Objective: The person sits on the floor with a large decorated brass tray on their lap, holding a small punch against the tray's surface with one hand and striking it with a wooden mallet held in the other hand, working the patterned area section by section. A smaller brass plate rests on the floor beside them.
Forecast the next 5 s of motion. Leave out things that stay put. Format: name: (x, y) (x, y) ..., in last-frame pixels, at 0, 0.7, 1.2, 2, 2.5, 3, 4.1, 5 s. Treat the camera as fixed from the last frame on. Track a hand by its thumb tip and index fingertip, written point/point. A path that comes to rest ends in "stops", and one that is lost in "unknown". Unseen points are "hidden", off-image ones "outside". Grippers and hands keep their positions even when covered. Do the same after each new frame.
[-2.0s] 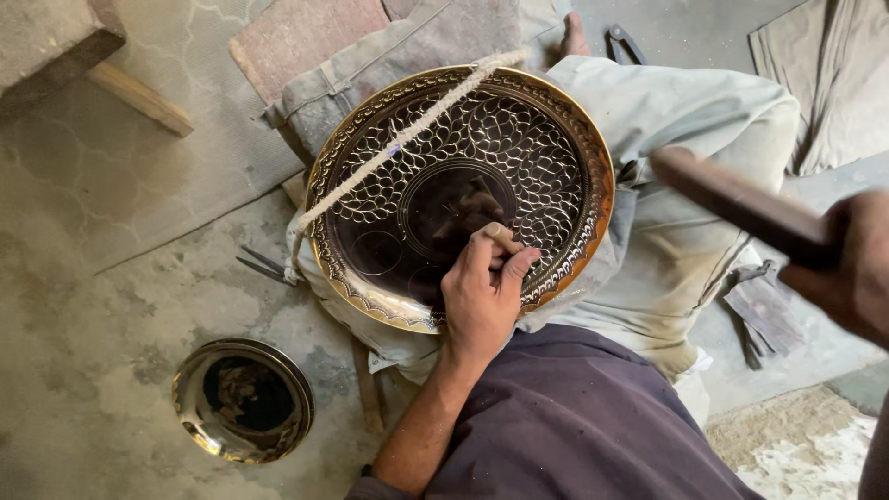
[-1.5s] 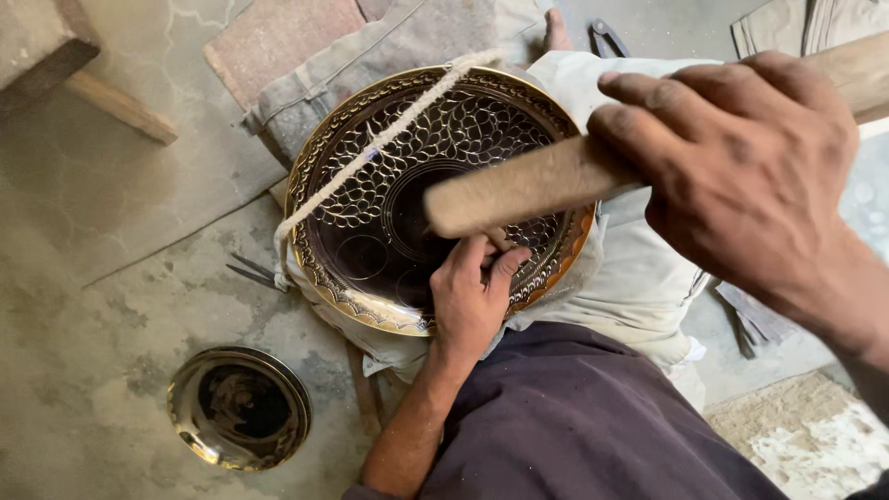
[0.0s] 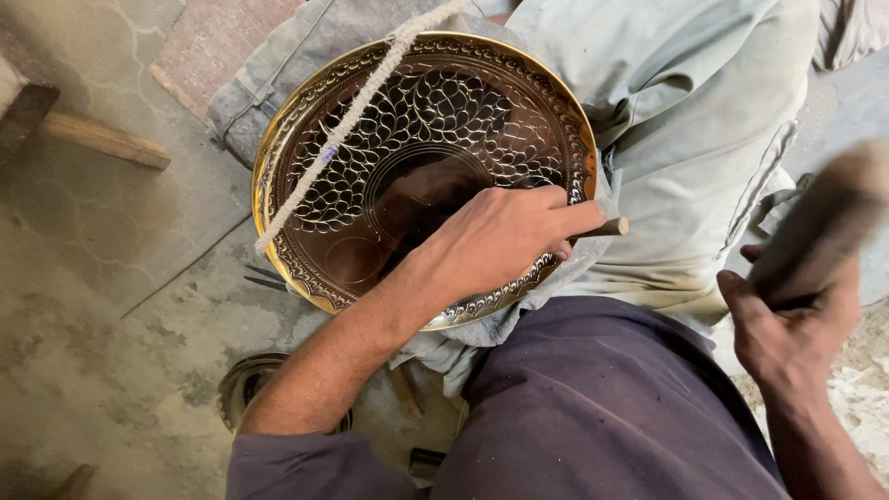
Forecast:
wooden mallet: (820, 233) (744, 158) (650, 177) (593, 151) (684, 155) (761, 199) (702, 132) (583, 126)
small punch: (600, 228) (552, 204) (509, 221) (522, 208) (530, 199) (560, 199) (518, 204) (462, 225)
left hand: (565, 244)/(613, 218) (543, 235)/(542, 200) (525, 230)/(507, 207) (516, 220)/(493, 219) (540, 224)/(527, 192) (554, 230)/(560, 190) (524, 230)/(518, 194) (498, 215)/(478, 218)
right hand: (733, 278)/(793, 239) (721, 222)/(738, 166) (719, 188)/(696, 120) (635, 130)/(584, 75) (732, 169)/(712, 100) (718, 251)/(759, 204) (697, 193)/(668, 124) (696, 118)/(635, 53)

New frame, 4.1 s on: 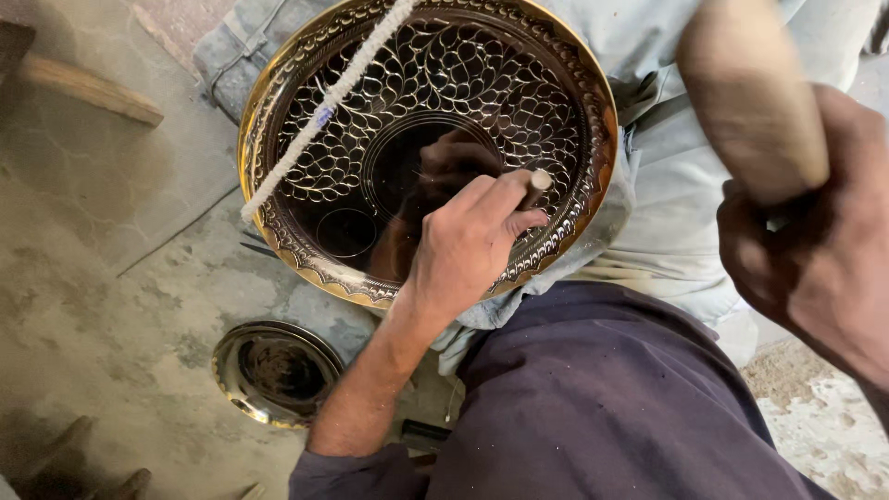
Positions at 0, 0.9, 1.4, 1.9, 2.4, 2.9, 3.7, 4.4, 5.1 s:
wooden mallet: (758, 118) (622, 102) (578, 128) (759, 165) (837, 191) (683, 137) (552, 146) (663, 130) (820, 191)
small punch: (535, 187) (471, 207) (494, 204) (574, 184) (606, 197) (532, 182) (463, 216) (516, 192) (598, 179)
left hand: (539, 217)/(536, 176) (512, 198)/(489, 200) (521, 204)/(502, 197) (559, 218)/(560, 182) (566, 207)/(591, 187) (540, 210)/(532, 173) (498, 205)/(475, 206) (537, 197)/(514, 171) (554, 196)/(585, 171)
right hand: (741, 188)/(719, 107) (760, 100)/(704, 12) (705, 128)/(626, 63) (751, 218)/(786, 129) (738, 241)/(773, 202) (759, 186)/(707, 107) (697, 136)/(573, 59) (811, 148)/(724, 46) (748, 216)/(841, 128)

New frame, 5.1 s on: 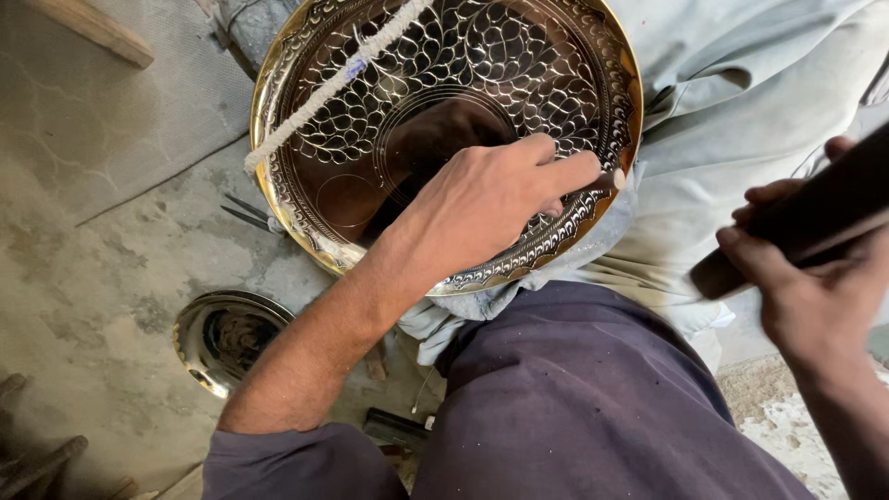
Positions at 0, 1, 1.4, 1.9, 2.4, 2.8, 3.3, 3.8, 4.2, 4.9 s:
large engraved brass tray: (446, 131) (446, 131) (446, 131) (446, 131) (446, 131) (446, 131) (446, 131) (446, 139) (458, 116) (458, 116)
wooden mallet: (806, 219) (563, 182) (860, 157) (836, 337) (785, 349) (800, 407) (848, 292) (651, 32) (678, 15) (695, 90)
small punch: (604, 181) (372, 266) (288, 297) (269, 217) (257, 259) (304, 295) (269, 325) (281, 239) (326, 272) (487, 187)
white rope with blue mark: (349, 72) (349, 72) (349, 72) (352, 28) (331, 52) (375, 96) (397, 151) (384, 88) (405, 91) (405, 91)
left hand: (558, 192)/(593, 170) (506, 198)/(483, 186) (341, 273)/(312, 277) (304, 212)/(234, 193) (286, 250)/(280, 246) (320, 274)/(317, 262) (305, 300)/(290, 290) (328, 254)/(297, 213) (372, 276)/(343, 268) (513, 194)/(490, 177)
right hand: (736, 236)/(831, 162) (718, 160)/(627, 76) (771, 246)/(832, 210) (840, 325)/(883, 293) (812, 312)/(849, 283) (805, 360)/(860, 338) (744, 304)/(771, 284) (627, 139)/(678, 76) (648, 112)/(700, 40) (728, 138)/(723, 21)

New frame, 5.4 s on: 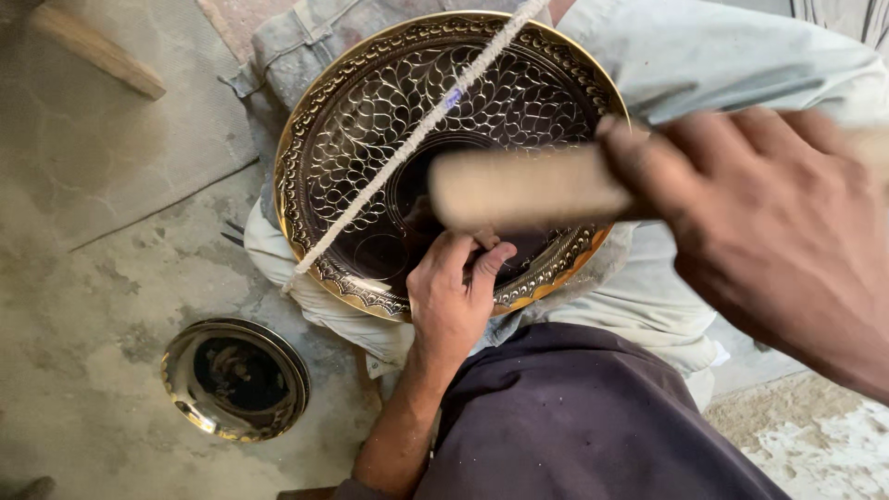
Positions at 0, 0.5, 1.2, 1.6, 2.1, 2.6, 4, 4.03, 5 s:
wooden mallet: (625, 181) (627, 196) (663, 241) (764, 254) (805, 167) (461, 227) (865, 160) (862, 198) (623, 131)
small punch: (486, 240) (506, 242) (528, 245) (424, 253) (466, 227) hidden (613, 170) (614, 169) (519, 206)
left hand: (512, 245)/(489, 237) (525, 252)/(505, 229) (539, 266)/(528, 232) (468, 257)/(447, 239) (503, 214)/(477, 214) (503, 230)/(501, 228) (577, 190)/(608, 150) (575, 189)/(610, 153) (535, 207)/(519, 203)
right hand: (679, 196)/(623, 116) (715, 201)/(664, 139) (726, 261)/(699, 199) (720, 311)/(750, 251) (773, 235)/(822, 180) (675, 181)/(578, 76) (788, 222)/(795, 158) (786, 220)/(793, 155) (743, 156)/(678, 81)

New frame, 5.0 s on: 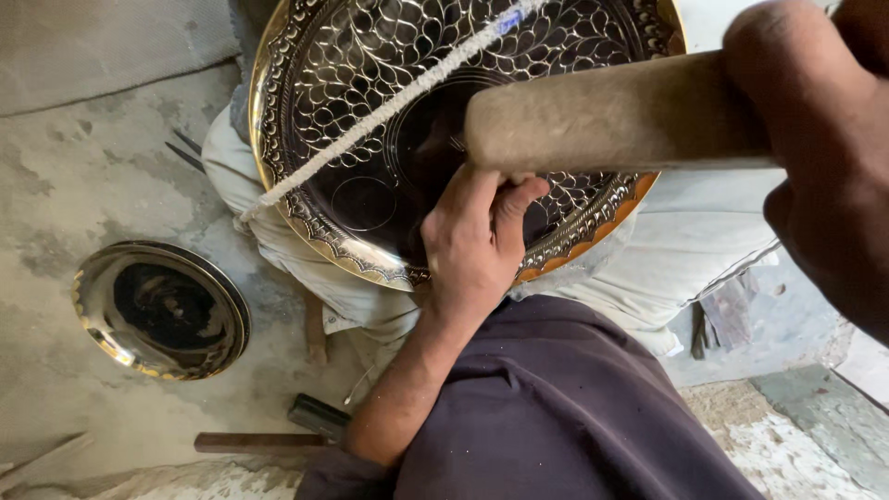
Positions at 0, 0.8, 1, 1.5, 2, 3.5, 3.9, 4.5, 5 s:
wooden mallet: (653, 114) (596, 166) (481, 216) (590, 129) (803, 88) (432, 267) (595, 233) (702, 248) (711, 249)
small punch: (518, 176) hidden hidden hidden (564, 139) hidden hidden (593, 171) (613, 194)
left hand: (535, 181)/(519, 173) (499, 208)/(485, 215) (507, 228)/(499, 209) (516, 187)/(496, 175) (565, 173)/(559, 135) (506, 208)/(492, 194) (494, 202)/(461, 187) (565, 198)/(602, 151) (560, 199)/(604, 185)
right hand: (766, 166)/(734, 68) (723, 148)/(649, 32) (659, 194)/(554, 51) (788, 140)/(694, 57) (809, 193)/(805, 106) (612, 202)/(527, 119) (730, 272)/(669, 168) (663, 295)/(722, 252) (671, 291)/(725, 245)

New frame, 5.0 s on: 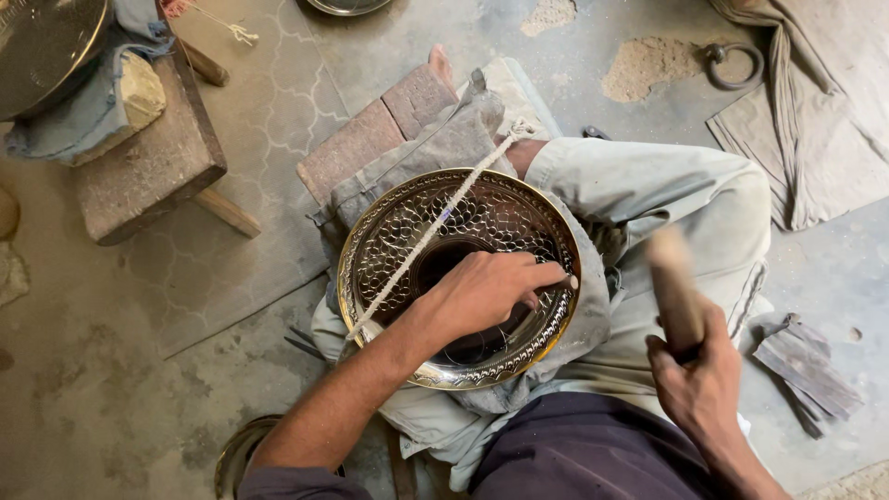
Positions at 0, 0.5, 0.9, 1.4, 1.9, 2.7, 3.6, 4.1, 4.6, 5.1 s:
wooden mallet: (678, 303) (656, 260) (626, 252) (670, 311) (660, 350) (612, 265) (674, 386) (645, 306) (586, 243) (613, 260)
small punch: (564, 283) (500, 279) (467, 313) (547, 285) (547, 290) (463, 323) (565, 322) (539, 296) (485, 296) (472, 313)
left hand: (533, 297)/(555, 279) (509, 285)/(504, 268) (490, 300)/(474, 295) (526, 300)/(542, 274) (526, 307)/(541, 283) (487, 308)/(470, 298) (535, 320)/(556, 315) (513, 308)/(530, 293) (497, 303)/(486, 288) (492, 309)/(475, 300)
right hand: (670, 346)/(683, 296) (640, 271)/(628, 211) (548, 273)/(525, 232) (671, 362)/(695, 307) (657, 376)/(667, 322) (564, 273)/(564, 251) (681, 412)/(696, 360) (661, 346)/(664, 302) (621, 276)/(600, 230) (585, 268)/(576, 245)

